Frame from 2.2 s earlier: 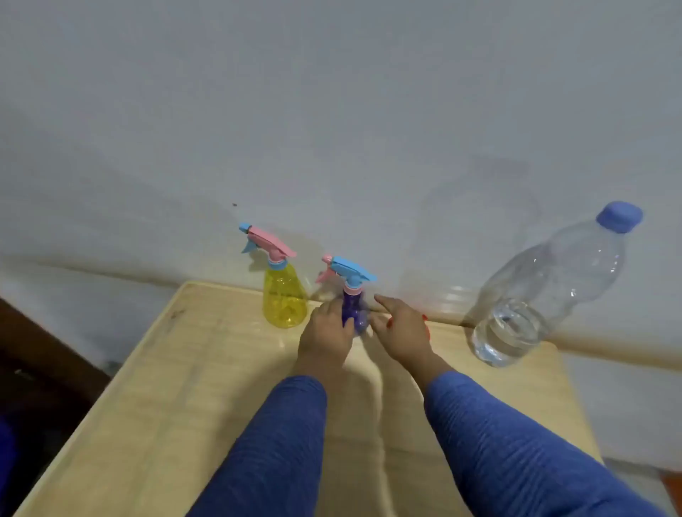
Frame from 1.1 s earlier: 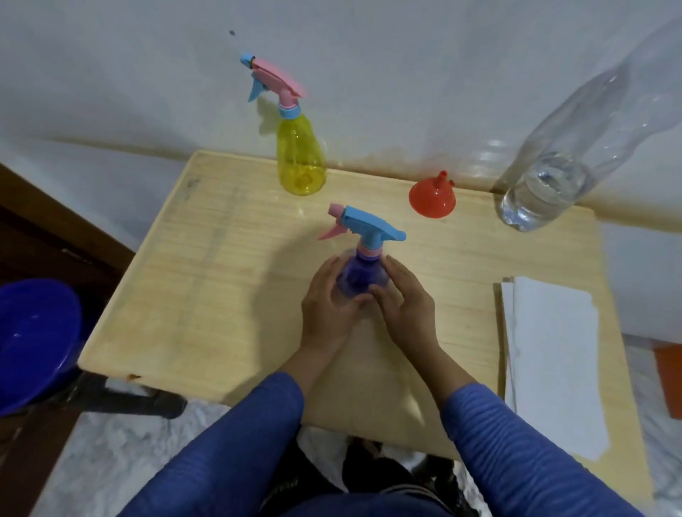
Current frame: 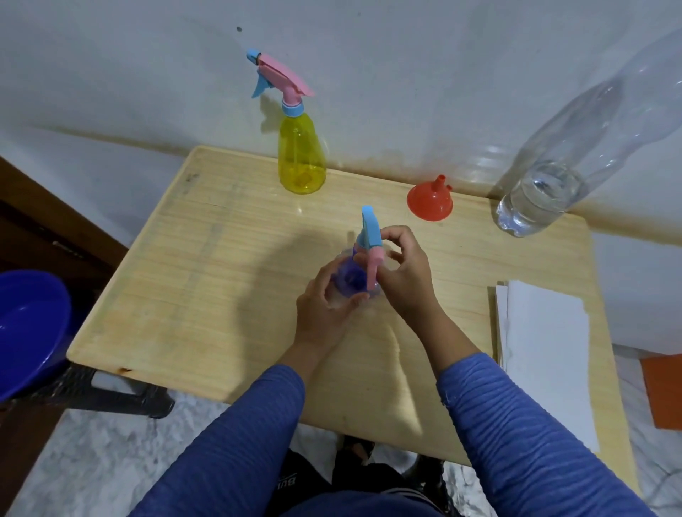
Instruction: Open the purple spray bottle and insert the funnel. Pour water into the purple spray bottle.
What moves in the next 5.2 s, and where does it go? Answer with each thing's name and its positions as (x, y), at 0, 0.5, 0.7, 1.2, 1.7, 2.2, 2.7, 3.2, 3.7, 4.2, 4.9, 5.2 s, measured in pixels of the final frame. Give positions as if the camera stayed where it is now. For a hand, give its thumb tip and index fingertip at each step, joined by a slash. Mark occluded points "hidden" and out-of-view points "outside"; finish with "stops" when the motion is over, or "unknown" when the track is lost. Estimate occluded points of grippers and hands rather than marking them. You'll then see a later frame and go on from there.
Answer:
blue spray head with pink trigger: (371, 235) (374, 236) (371, 232) (420, 75) (394, 233) (390, 221) stops
red funnel: (430, 199) (430, 199) (430, 199) (430, 199) (430, 199) (432, 198) (430, 199) (444, 209) (393, 209) (365, 222) (375, 232) (375, 232)
left hand: (370, 292)/(344, 255) (370, 294)/(346, 256) (370, 292)/(347, 255) (367, 296)/(348, 255) (369, 295)/(344, 257) (367, 297)/(345, 256) (369, 297)/(348, 257) (367, 296)/(349, 256) (369, 297)/(348, 255) (370, 295)/(347, 256) (355, 296)/(325, 256) (317, 252)/(301, 230)
right hand: (359, 252)/(371, 234) (366, 257)/(360, 229) (372, 253)/(356, 222) (412, 120)/(424, 113) (389, 247)/(406, 244) (413, 208)/(450, 195) (417, 203)/(445, 186) (439, 221)/(472, 182) (404, 226)/(395, 181) (378, 246)/(365, 232) (434, 245)/(441, 235) (455, 239)/(477, 232)

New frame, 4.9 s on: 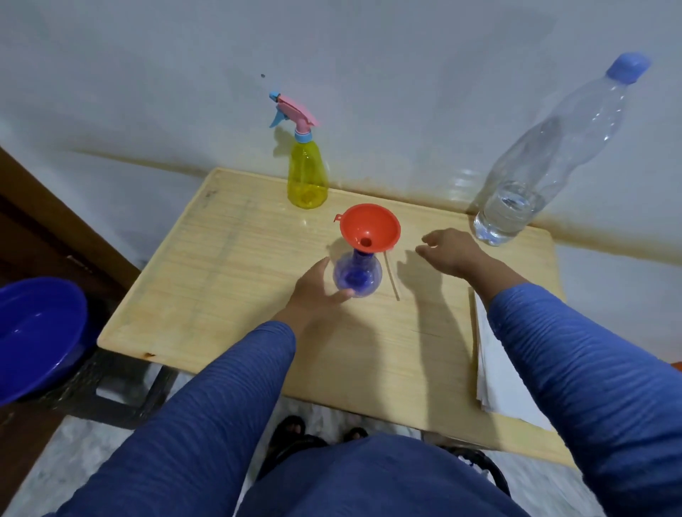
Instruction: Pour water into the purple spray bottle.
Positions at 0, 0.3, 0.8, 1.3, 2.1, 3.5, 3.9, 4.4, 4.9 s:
large clear plastic water bottle: (554, 155) (554, 155) (554, 155) (554, 158) (491, 198) (475, 205) (479, 203) (489, 200) (486, 198)
blue bottle cap: (628, 67) (628, 67) (628, 67) (625, 68) (566, 92) (570, 91) (540, 228) (445, 324) (443, 326)
left hand: (354, 290)/(328, 258) (321, 254)/(306, 237) (457, 119)/(440, 100) (608, 115)/(588, 81) (538, 173)/(539, 111) (497, 194)/(517, 124) (496, 194)/(506, 125) (493, 188)/(495, 130) (482, 186)/(485, 131)
right hand: (419, 246)/(425, 239) (436, 240)/(455, 236) (558, 147)/(590, 143) (608, 75)/(626, 75) (545, 90)/(572, 97) (560, 103)/(565, 60) (523, 235)/(540, 214) (439, 331)/(452, 317) (474, 184)/(559, 136)

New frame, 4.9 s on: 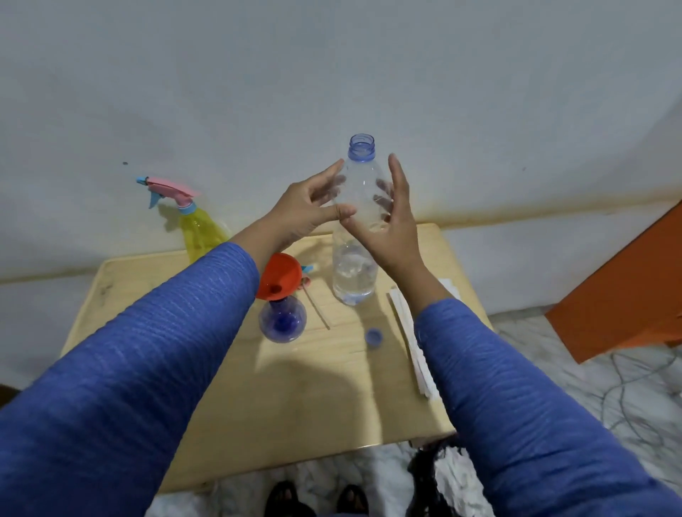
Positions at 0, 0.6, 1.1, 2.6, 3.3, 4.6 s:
large clear plastic water bottle: (358, 222) (356, 225) (341, 222) (361, 247) (363, 246) (361, 242)
left hand: (351, 213)/(340, 167) (276, 297)/(228, 260) (289, 334)/(256, 305) stops
right hand: (342, 215)/(391, 160) (332, 238)/(387, 165) (326, 236)/(362, 165) (368, 265)/(320, 213) (379, 257)/(322, 221) (377, 251)/(316, 220)

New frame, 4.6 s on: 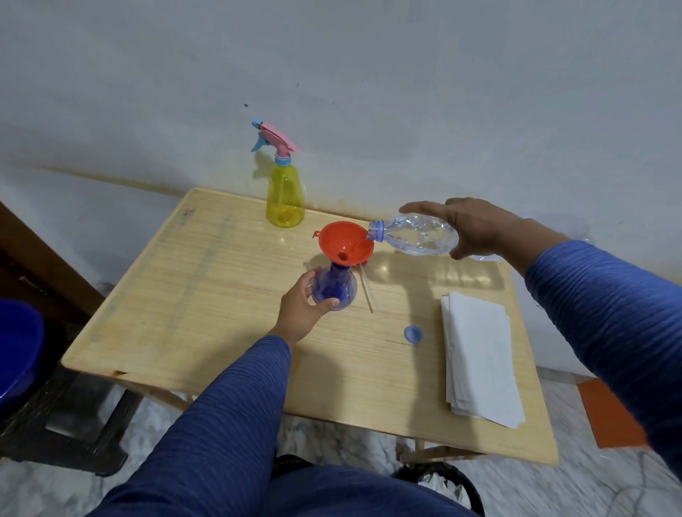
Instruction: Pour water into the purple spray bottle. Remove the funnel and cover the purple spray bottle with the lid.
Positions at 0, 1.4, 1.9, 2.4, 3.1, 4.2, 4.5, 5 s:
red funnel: (345, 243) (345, 243) (345, 243) (345, 243) (345, 241) (322, 243) (321, 243) (308, 253)
large clear plastic water bottle: (442, 236) (448, 227) (460, 203) (456, 217) (458, 209) stops
right hand: (451, 251)/(403, 203) (431, 244)/(425, 172) (433, 204)/(501, 153) (425, 231)/(502, 199) (358, 261)/(357, 251) (335, 229)/(332, 227) (336, 226)/(332, 225) (354, 242)/(370, 228)

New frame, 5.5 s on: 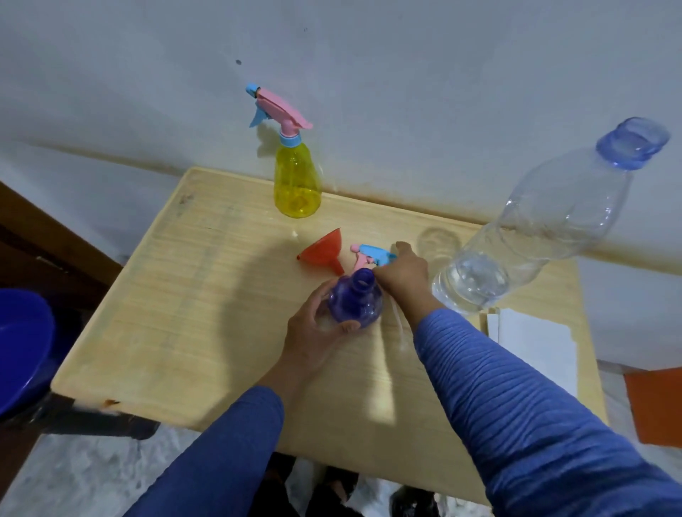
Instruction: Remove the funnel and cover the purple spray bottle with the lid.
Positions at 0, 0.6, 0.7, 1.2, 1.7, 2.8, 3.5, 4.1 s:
blue spray head with pink trigger: (373, 255) (424, 99) (427, 98) (387, 234) (366, 258) (382, 247) (372, 252) (375, 256)
right hand: (378, 268)/(394, 251) (410, 155)/(435, 87) (401, 160)/(438, 90) (366, 271)/(387, 228) (346, 281)/(364, 237) (360, 284)/(348, 250) (365, 285)/(362, 238) (346, 287)/(358, 238)

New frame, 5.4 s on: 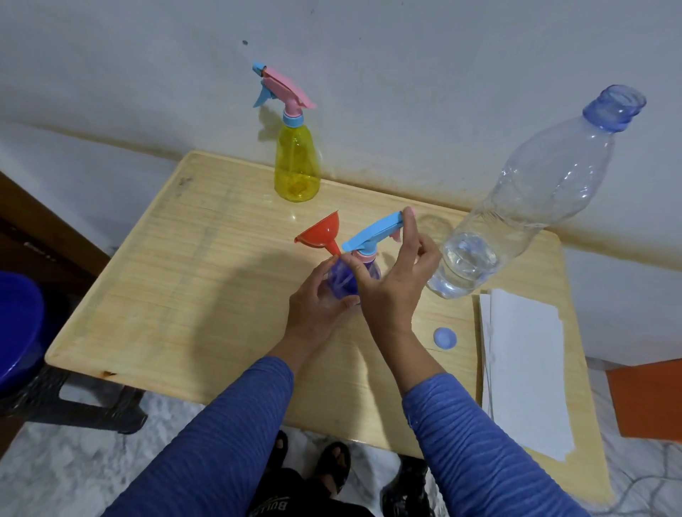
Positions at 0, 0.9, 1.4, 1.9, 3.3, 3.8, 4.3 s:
purple spray bottle: (350, 277) (344, 339) (346, 350) (330, 322) (367, 229) (379, 197) (378, 190)
blue spray head with pink trigger: (372, 235) (323, 248) (314, 267) (325, 238) (385, 170) (392, 151) (384, 153)
left hand: (359, 297)/(336, 258) (188, 319)/(154, 310) (186, 317)/(149, 307) (193, 314)/(164, 301) (358, 244)/(356, 209) (377, 215)/(372, 185) (373, 205)/(368, 177)
right hand: (345, 254)/(406, 209) (321, 233)/(301, 232) (312, 258)/(293, 264) (319, 230)/(308, 213) (370, 230)/(389, 208) (382, 198)/(395, 180) (381, 193)/(390, 175)

